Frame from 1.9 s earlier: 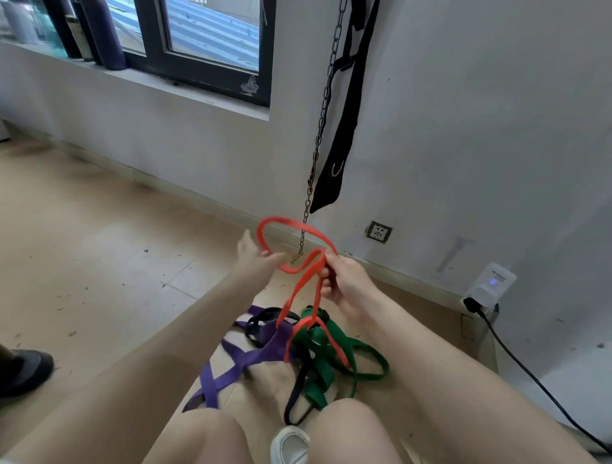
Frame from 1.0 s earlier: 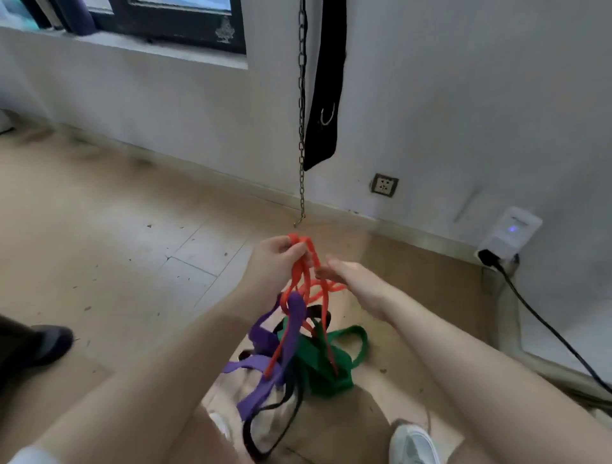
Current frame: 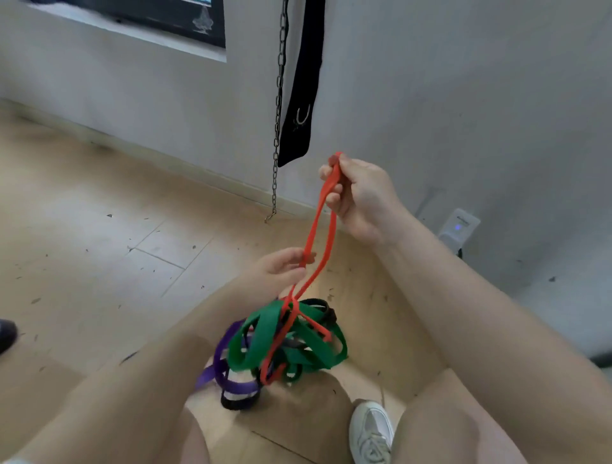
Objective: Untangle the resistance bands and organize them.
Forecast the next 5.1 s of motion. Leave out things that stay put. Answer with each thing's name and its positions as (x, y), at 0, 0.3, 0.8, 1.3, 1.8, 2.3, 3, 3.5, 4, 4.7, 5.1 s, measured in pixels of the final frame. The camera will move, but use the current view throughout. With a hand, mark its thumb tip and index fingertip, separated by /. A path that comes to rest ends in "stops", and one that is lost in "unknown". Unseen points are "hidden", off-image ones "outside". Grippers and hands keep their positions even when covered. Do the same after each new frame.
orange resistance band: (311, 273) (286, 284) (272, 278) (260, 277) (276, 300) (359, 356) stops
green resistance band: (287, 337) (296, 341) (288, 325) (299, 342) (299, 293) (319, 252) (347, 280) (297, 294) (321, 296) (324, 302) (309, 291)
purple resistance band: (228, 364) (235, 351) (238, 333) (231, 349) (240, 338) (256, 384) stops
black resistance band: (244, 387) (306, 316) (234, 334) (225, 340) (234, 340) (364, 398) stops
left hand: (304, 271)/(318, 257) (277, 255)/(285, 253) (233, 253)/(242, 249) (202, 246)/(209, 248) (256, 265)/(260, 266) (349, 184)/(357, 133) (311, 174)/(328, 181) (304, 193)/(325, 194) (300, 200)/(307, 206) (338, 206)/(355, 197) (325, 186)/(331, 191)
right hand: (340, 156)/(330, 161) (343, 182)/(334, 182) (276, 279)/(270, 278) (268, 320)/(275, 299) (287, 278)/(288, 254) (356, 123)/(356, 108) (325, 237)/(343, 182) (349, 217)/(363, 189) (373, 207)/(369, 221) (337, 176)/(325, 186) (340, 203)/(312, 206)

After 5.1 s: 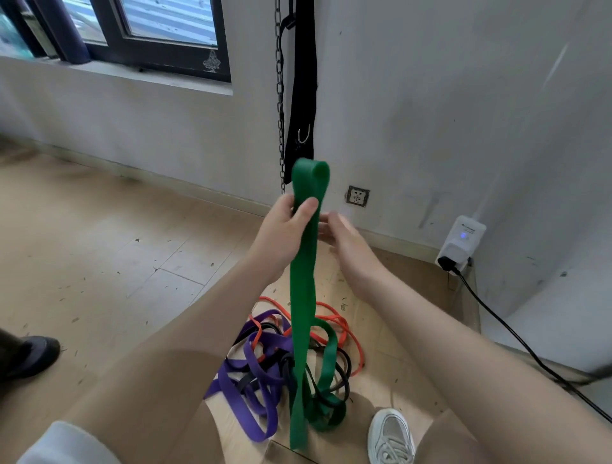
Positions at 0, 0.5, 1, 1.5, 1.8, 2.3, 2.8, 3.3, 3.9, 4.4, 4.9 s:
green resistance band: (303, 292) (322, 223) (307, 188) (321, 272) (327, 265) (314, 275) (324, 272) (332, 244) (322, 268) (316, 250) (311, 275)
black resistance band: (311, 375) (311, 375) (305, 347) (320, 382) (320, 382) (320, 382) (314, 366) (310, 365) (303, 354) (291, 331) (304, 344)
left hand: (312, 197)/(319, 201) (287, 99)/(300, 95) (327, 139)/(334, 135) (313, 137)/(316, 142) (305, 139)/(319, 160) (310, 252)/(308, 236) (309, 212)/(313, 211) (326, 226)/(327, 201) (297, 195)/(296, 200) (301, 234)/(301, 225) (303, 248)/(304, 247)
right hand: (328, 211)/(305, 216) (301, 171)/(307, 154) (346, 54)/(338, 44) (298, 234)/(303, 214) (324, 199)/(323, 196) (327, 197)/(323, 200) (324, 239)/(320, 227) (341, 165)/(327, 161) (310, 263)/(320, 248) (317, 181)/(314, 182) (318, 232)/(310, 212)

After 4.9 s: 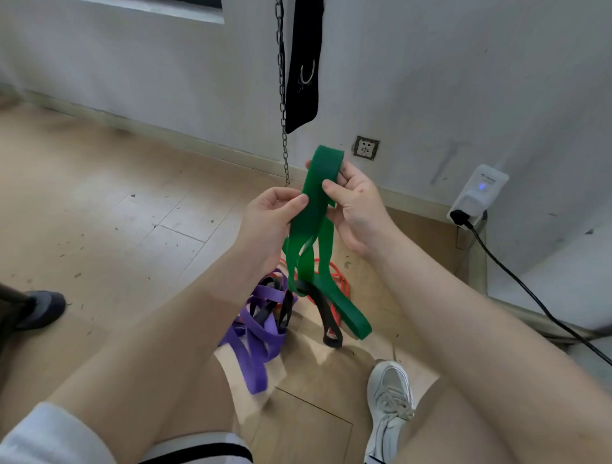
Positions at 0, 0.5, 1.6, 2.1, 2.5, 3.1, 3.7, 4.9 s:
green resistance band: (314, 230) (320, 227) (323, 252) (327, 257) (314, 268) (332, 263) (338, 262) (333, 273)
purple resistance band: (256, 333) (256, 333) (256, 333) (256, 333) (256, 333) (239, 321) (237, 304) (237, 304)
black resistance band: (306, 301) (305, 299) (317, 304) (312, 299) (295, 293) (277, 298) (303, 332) (289, 305)
left hand: (305, 200)/(306, 198) (311, 214)/(315, 210) (319, 280)/(320, 270) (314, 295)/(311, 276) (303, 269)/(297, 259) (244, 283)/(246, 277) (332, 304)/(322, 304) (311, 273)/(317, 267)
right hand: (323, 181)/(314, 157) (332, 163)/(325, 150) (320, 233)/(322, 225) (337, 237)/(336, 227) (322, 269)/(324, 256) (347, 242)/(346, 236) (345, 235)/(343, 222) (333, 275)/(337, 258)

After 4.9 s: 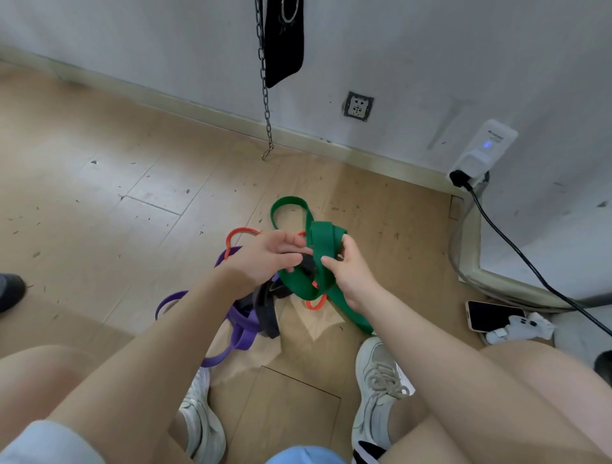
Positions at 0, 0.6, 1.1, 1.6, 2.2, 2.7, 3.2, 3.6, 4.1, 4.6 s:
green resistance band: (322, 254) (336, 251) (334, 246) (331, 242) (327, 255) (325, 247) (322, 247) (305, 269) (310, 256) (291, 263)
black resistance band: (273, 292) (263, 293) (281, 297) (274, 288) (275, 278) (259, 321) (261, 382) stops
left hand: (297, 256)/(304, 249) (266, 256)/(276, 251) (315, 272)/(287, 256) (288, 232)/(288, 235) (277, 208)/(283, 213) (257, 276)/(232, 247) (322, 207)/(315, 198) (283, 208)/(279, 213) (279, 227)/(278, 230) (271, 229)/(280, 215)
right hand: (322, 256)/(326, 236) (348, 231)/(358, 216) (346, 225)/(347, 200) (357, 217)/(358, 204) (340, 263)/(338, 215) (334, 238)/(337, 207) (316, 206)/(315, 189) (308, 270)/(305, 251) (356, 236)/(361, 228) (320, 254)/(328, 214)

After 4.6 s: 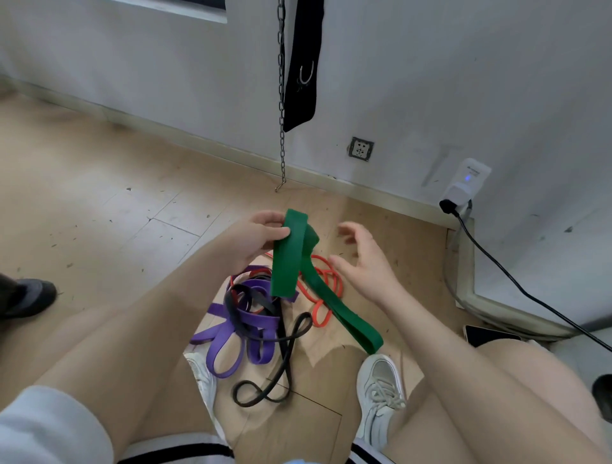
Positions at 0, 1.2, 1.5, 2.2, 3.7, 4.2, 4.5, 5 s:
green resistance band: (301, 263) (305, 257) (319, 240) (346, 218) (323, 198) (329, 232) (339, 246) (332, 237)
left hand: (286, 234)/(294, 224) (303, 208)/(310, 190) (256, 196)/(266, 185) (365, 143)/(361, 128) (269, 156)/(272, 154) (337, 194)/(335, 148) (360, 184)/(357, 167) (349, 146)/(356, 145)
right hand: (326, 254)/(332, 224) (290, 274)/(293, 246) (327, 246)/(327, 219) (350, 107)/(361, 89) (365, 179)/(362, 154) (333, 149)/(344, 126) (346, 165)/(352, 150) (344, 237)/(345, 201)

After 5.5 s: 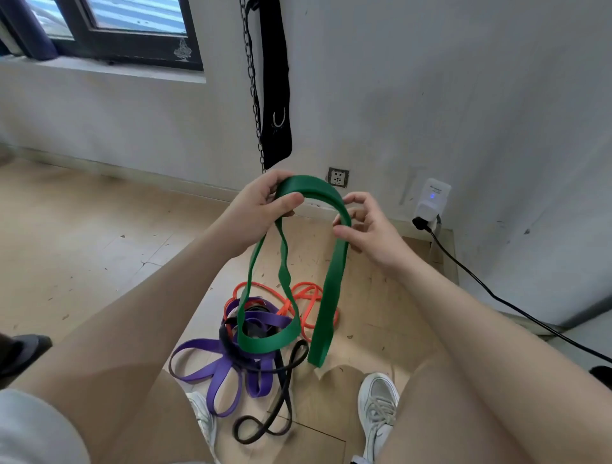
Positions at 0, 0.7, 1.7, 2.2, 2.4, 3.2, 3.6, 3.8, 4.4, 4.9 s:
green resistance band: (306, 258) (306, 243) (293, 259) (312, 256) (309, 261) (298, 226) (308, 259) (309, 277) (333, 246) (325, 243)
left hand: (302, 194)/(308, 184) (316, 194)/(323, 175) (303, 186)/(297, 186) (303, 229)/(314, 221) (300, 232)/(313, 215) (281, 191)/(286, 186) (289, 205)/(281, 199) (293, 217)/(278, 214) (297, 219)/(265, 217) (300, 246)/(295, 248)
right hand: (330, 227)/(337, 204) (317, 184)/(315, 166) (278, 236)/(289, 213) (317, 215)/(308, 210) (317, 221)/(299, 214) (304, 246)/(297, 235) (298, 267)/(292, 260) (295, 281)/(285, 267) (334, 240)/(325, 228) (334, 236)/(322, 231)

